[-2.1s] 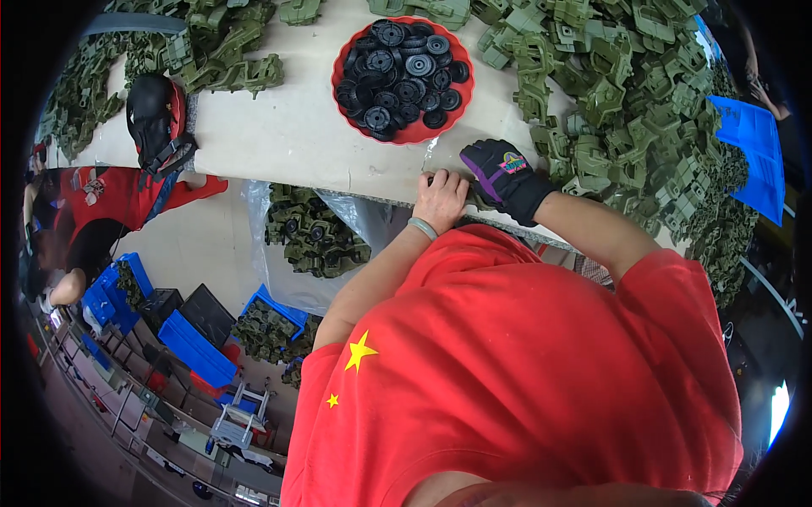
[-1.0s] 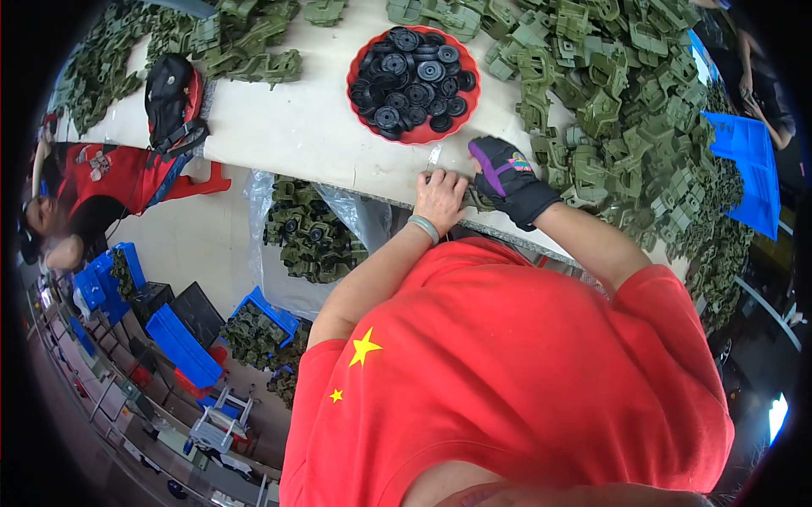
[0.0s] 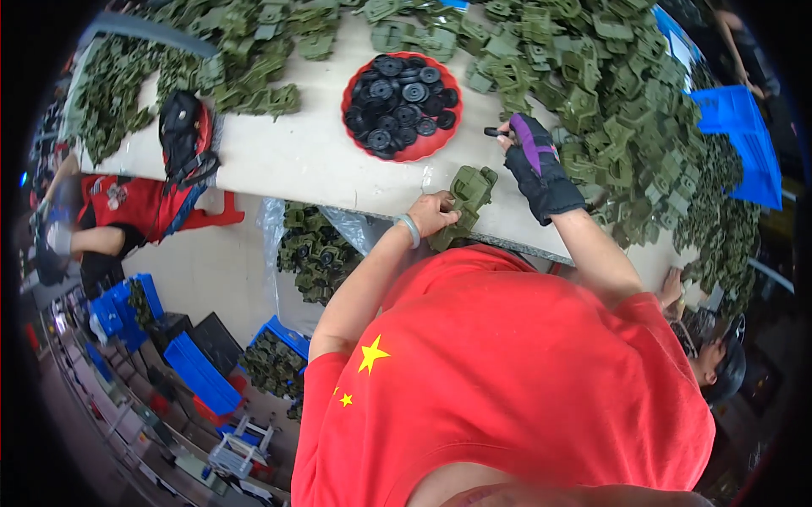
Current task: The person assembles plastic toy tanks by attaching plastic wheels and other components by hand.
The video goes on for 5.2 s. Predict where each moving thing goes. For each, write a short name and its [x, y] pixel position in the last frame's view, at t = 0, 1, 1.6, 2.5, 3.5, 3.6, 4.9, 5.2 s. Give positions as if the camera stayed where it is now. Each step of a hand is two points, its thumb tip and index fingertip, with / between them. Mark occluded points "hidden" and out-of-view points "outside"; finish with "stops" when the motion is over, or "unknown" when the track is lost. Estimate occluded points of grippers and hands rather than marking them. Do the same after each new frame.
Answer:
black plastic wheel: [495, 132] [484, 185] hidden hidden [468, 164] [466, 164] hidden hidden
left hand: [459, 216]/[451, 202] [469, 224]/[447, 190] [465, 223]/[443, 193] [465, 231]/[449, 199] [447, 197]/[458, 167] [450, 194]/[466, 167] [461, 220]/[463, 198] [461, 220]/[464, 199]
right hand: [501, 142]/[505, 130] [493, 184]/[493, 177] [458, 183]/[451, 167] [449, 185]/[443, 170] [460, 121]/[461, 108] [464, 121]/[467, 114] [502, 213]/[497, 190] [506, 215]/[503, 189]

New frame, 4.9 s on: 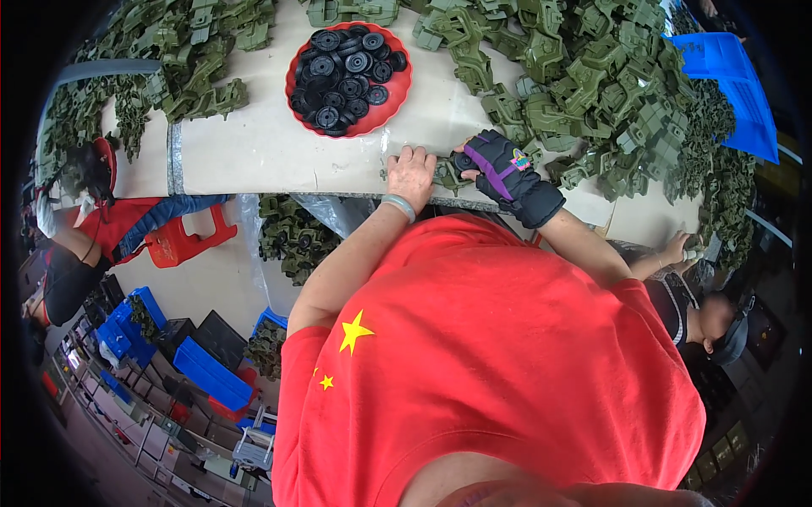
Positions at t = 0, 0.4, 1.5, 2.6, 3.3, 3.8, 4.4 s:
green plastic toy vehicle body: [436, 172] [438, 172] [440, 174] [384, 185] [327, 261] [334, 259] hidden
left hand: [429, 185]/[428, 163] [429, 186]/[429, 163] [437, 184]/[434, 168] [388, 202]/[369, 179] [319, 256]/[329, 260] [331, 245]/[327, 245] [343, 244]/[339, 238]
right hand: [468, 174]/[460, 151] [472, 177]/[465, 150] [449, 152]/[444, 134] [456, 122]/[454, 118] [473, 154]/[469, 150] [464, 158]/[458, 140] [459, 62]/[481, 38]

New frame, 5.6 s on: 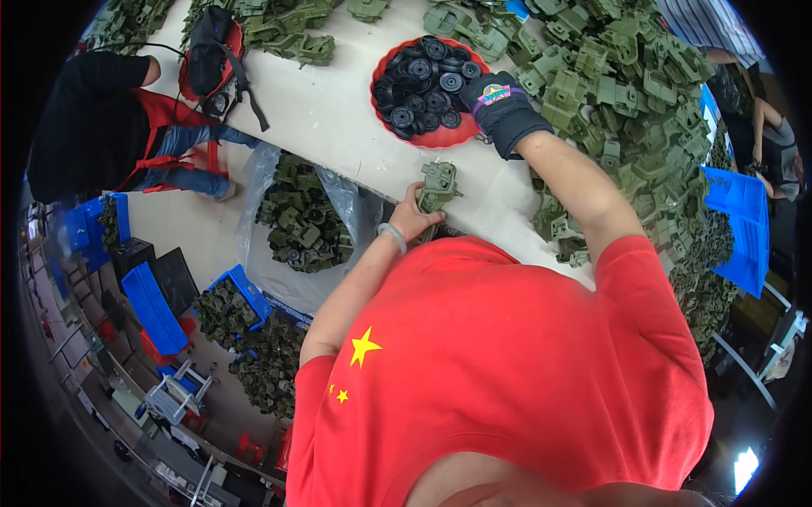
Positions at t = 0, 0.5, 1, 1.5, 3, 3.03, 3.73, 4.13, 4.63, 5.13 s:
green plastic toy vehicle body: [435, 195] [437, 188] [438, 187] [451, 198] [460, 206] [459, 206] [462, 213] [457, 207] [457, 210] [463, 196]
black plastic wheel: hidden hidden hidden [495, 159] hidden hidden hidden hidden [485, 216] [475, 229]
black plastic wheel: hidden [479, 115] [479, 115] [479, 115] [479, 115] [479, 115] [479, 115] [479, 115] [486, 160] [492, 204]
left hand: [444, 215]/[420, 181] [439, 204]/[425, 173] [435, 207]/[422, 177] [440, 208]/[449, 182] [444, 215]/[453, 190] [446, 216]/[454, 191] [449, 223]/[456, 199] [448, 223]/[454, 196] [445, 203]/[461, 192] [462, 204]/[478, 180]
right hand: [479, 98]/[476, 97] [498, 155]/[497, 139] [454, 128]/[449, 109] [501, 162]/[498, 155] [473, 192]/[471, 175] [473, 194]/[471, 177] [471, 200]/[465, 190] [473, 195]/[471, 180] [476, 112]/[468, 100] [490, 210]/[495, 199]

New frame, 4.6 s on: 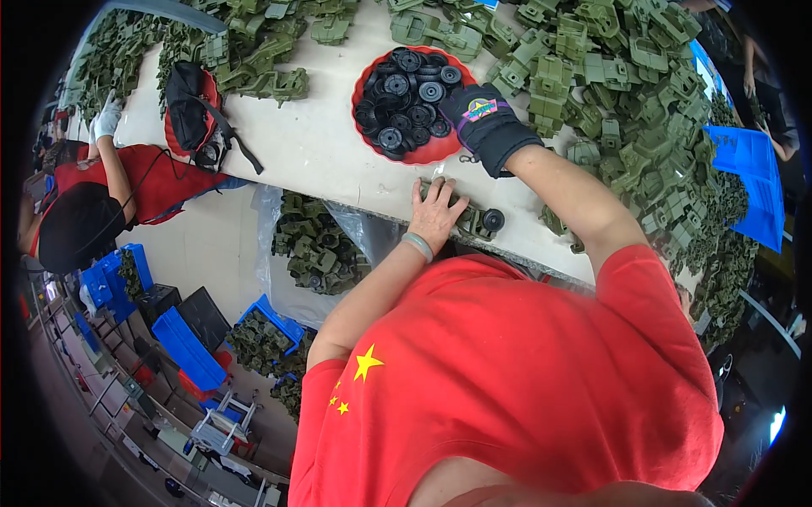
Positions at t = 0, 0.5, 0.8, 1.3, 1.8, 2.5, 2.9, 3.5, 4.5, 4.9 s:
green plastic toy vehicle body: [463, 218] [466, 205] [467, 205] [466, 203] [469, 201] [466, 224] [462, 224] [460, 220] [459, 204] [462, 220]
black plastic wheel: [492, 219] [483, 235] [471, 249] hidden hidden hidden hidden hidden hidden [426, 218]
black plastic wheel: [482, 164] [496, 207] [490, 225] [488, 193] [493, 190] hidden hidden hidden hidden [475, 183]
left hand: [450, 212]/[463, 199] [467, 212]/[478, 186] [479, 225]/[449, 179] [477, 225]/[450, 178] [477, 228]/[451, 177] [474, 241]/[455, 209] [473, 237]/[449, 201] [467, 226]/[449, 201] [466, 227]/[443, 177] [453, 202]/[468, 203]
right hand: [463, 116]/[452, 105] [495, 214]/[499, 201] [486, 235]/[487, 219] [490, 207]/[490, 184] [493, 195]/[494, 170] [453, 185]/[451, 171] [458, 181]/[455, 165] [456, 184]/[455, 160] [459, 160]/[465, 150] [496, 179]/[487, 177]

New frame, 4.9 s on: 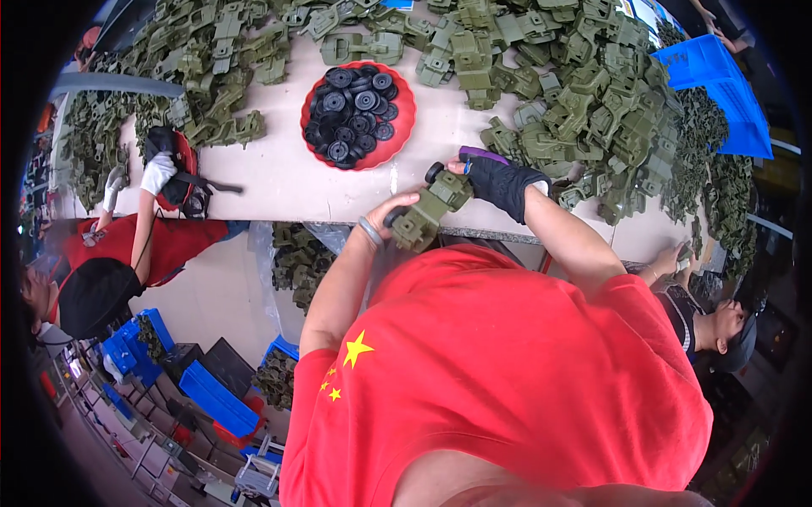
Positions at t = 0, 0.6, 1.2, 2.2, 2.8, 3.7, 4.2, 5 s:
green plastic toy vehicle body: [430, 210] [430, 185] [435, 196] hidden [443, 201] [439, 207] [439, 204] [429, 195]
black plastic wheel: hidden hidden [408, 121] [449, 181] [457, 193] hidden hidden [459, 204]
left hand: [414, 194]/[435, 194] [427, 215]/[412, 175] [434, 215]/[421, 187] unknown
right hand: [452, 163]/[446, 165] [395, 117]/[386, 94] [413, 131]/[401, 106] [458, 192]/[447, 171] [455, 197]/[453, 178] [436, 185]/[433, 173] [436, 181]/[434, 162] [384, 110]/[378, 89]

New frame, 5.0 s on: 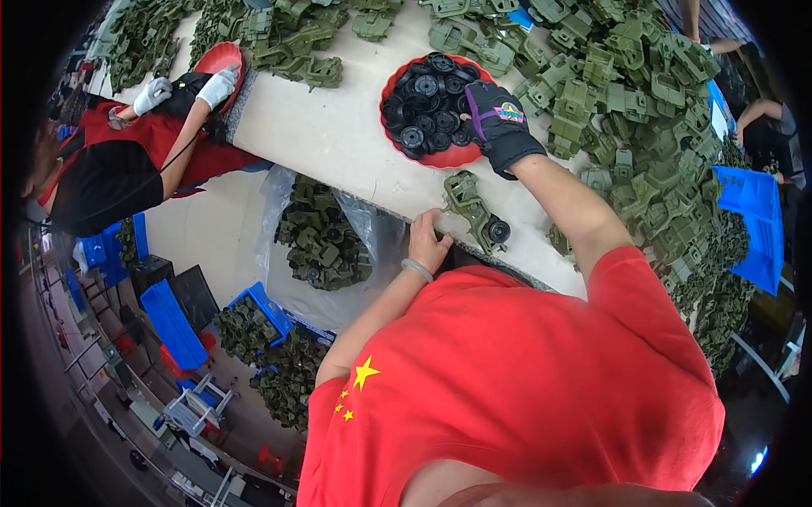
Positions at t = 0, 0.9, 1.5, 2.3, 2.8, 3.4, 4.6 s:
green plastic toy vehicle body: [473, 212] [489, 220] [489, 220] [487, 226] [486, 230] [496, 226] [353, 260]
left hand: [447, 235]/[435, 208] [492, 240]/[476, 198] [492, 239]/[477, 205] unknown
right hand: [469, 115]/[472, 92] [519, 239]/[529, 220] [520, 224]/[527, 198] [518, 225]/[526, 201] [491, 211]/[484, 197] [495, 187]/[497, 180] [540, 225]/[545, 205]

